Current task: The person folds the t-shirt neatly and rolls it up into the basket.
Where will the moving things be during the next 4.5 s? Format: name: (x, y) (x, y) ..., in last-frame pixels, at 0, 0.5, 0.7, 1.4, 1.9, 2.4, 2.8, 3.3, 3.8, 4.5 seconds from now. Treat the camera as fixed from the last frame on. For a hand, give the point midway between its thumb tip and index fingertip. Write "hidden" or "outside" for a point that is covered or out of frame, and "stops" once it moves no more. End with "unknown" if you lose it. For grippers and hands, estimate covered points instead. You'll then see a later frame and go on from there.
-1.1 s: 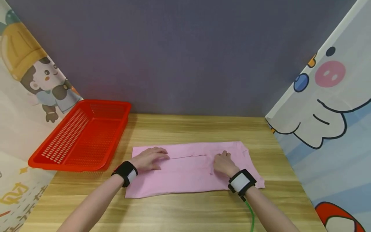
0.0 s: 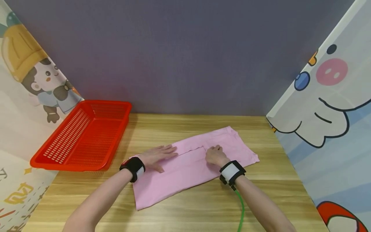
pink t-shirt: (191, 165) (189, 165) (187, 166) (185, 170) (187, 171) (189, 172) stops
left hand: (171, 165) (173, 165) (174, 166) (180, 173) (189, 180) (196, 180) (200, 180) (200, 182) (199, 173) (184, 170)
right hand: (214, 156) (208, 147) (207, 142) (201, 138) (194, 133) (187, 132) (185, 133) (188, 132) (195, 135) (204, 154)

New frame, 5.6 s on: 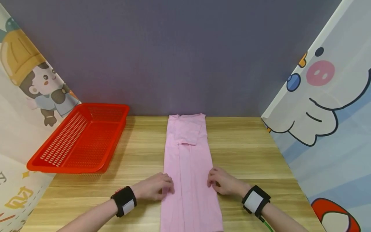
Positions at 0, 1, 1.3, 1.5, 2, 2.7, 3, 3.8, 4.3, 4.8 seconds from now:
left hand: (170, 197) (174, 214) (175, 209) (175, 207) (175, 214) (174, 218) (176, 218) (177, 218) (176, 216) (180, 216)
right hand: (213, 189) (213, 215) (212, 218) (211, 222) (211, 226) (216, 222) (214, 220) stops

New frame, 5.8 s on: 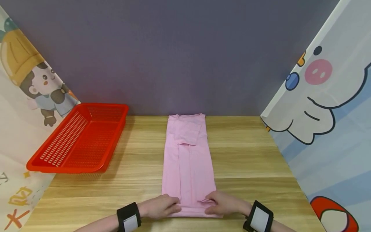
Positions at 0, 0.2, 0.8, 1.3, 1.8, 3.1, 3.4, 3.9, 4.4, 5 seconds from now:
left hand: (179, 213) (179, 213) (180, 211) (181, 210) (179, 211) (184, 212) (182, 209) (178, 204) stops
right hand: (210, 213) (211, 212) (205, 213) (205, 205) (202, 204) (202, 215) (205, 209) (203, 202) (205, 202) (200, 206)

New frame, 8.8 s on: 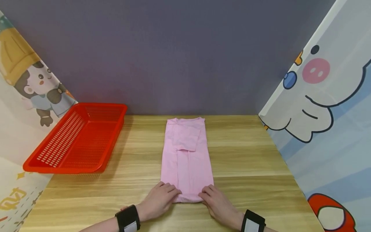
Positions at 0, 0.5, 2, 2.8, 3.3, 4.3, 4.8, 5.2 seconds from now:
left hand: (180, 198) (181, 202) (182, 198) (179, 197) (178, 195) (178, 191) stops
right hand: (202, 200) (201, 201) (200, 198) (199, 198) (197, 198) (197, 192) (196, 192) (196, 188)

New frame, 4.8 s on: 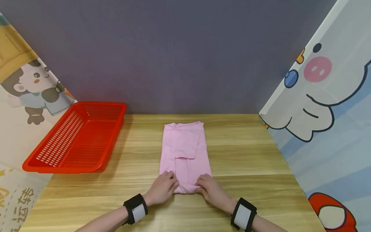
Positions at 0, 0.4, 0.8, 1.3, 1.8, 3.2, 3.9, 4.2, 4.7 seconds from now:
pink t-shirt: (185, 159) (185, 158) (184, 157) (185, 155) (185, 155) (184, 152) (184, 151) stops
left hand: (179, 187) (180, 188) (175, 187) (176, 183) (177, 182) (174, 176) (176, 174) (175, 172) (174, 170)
right hand: (196, 192) (196, 187) (196, 185) (196, 185) (198, 183) (197, 177) (196, 174) stops

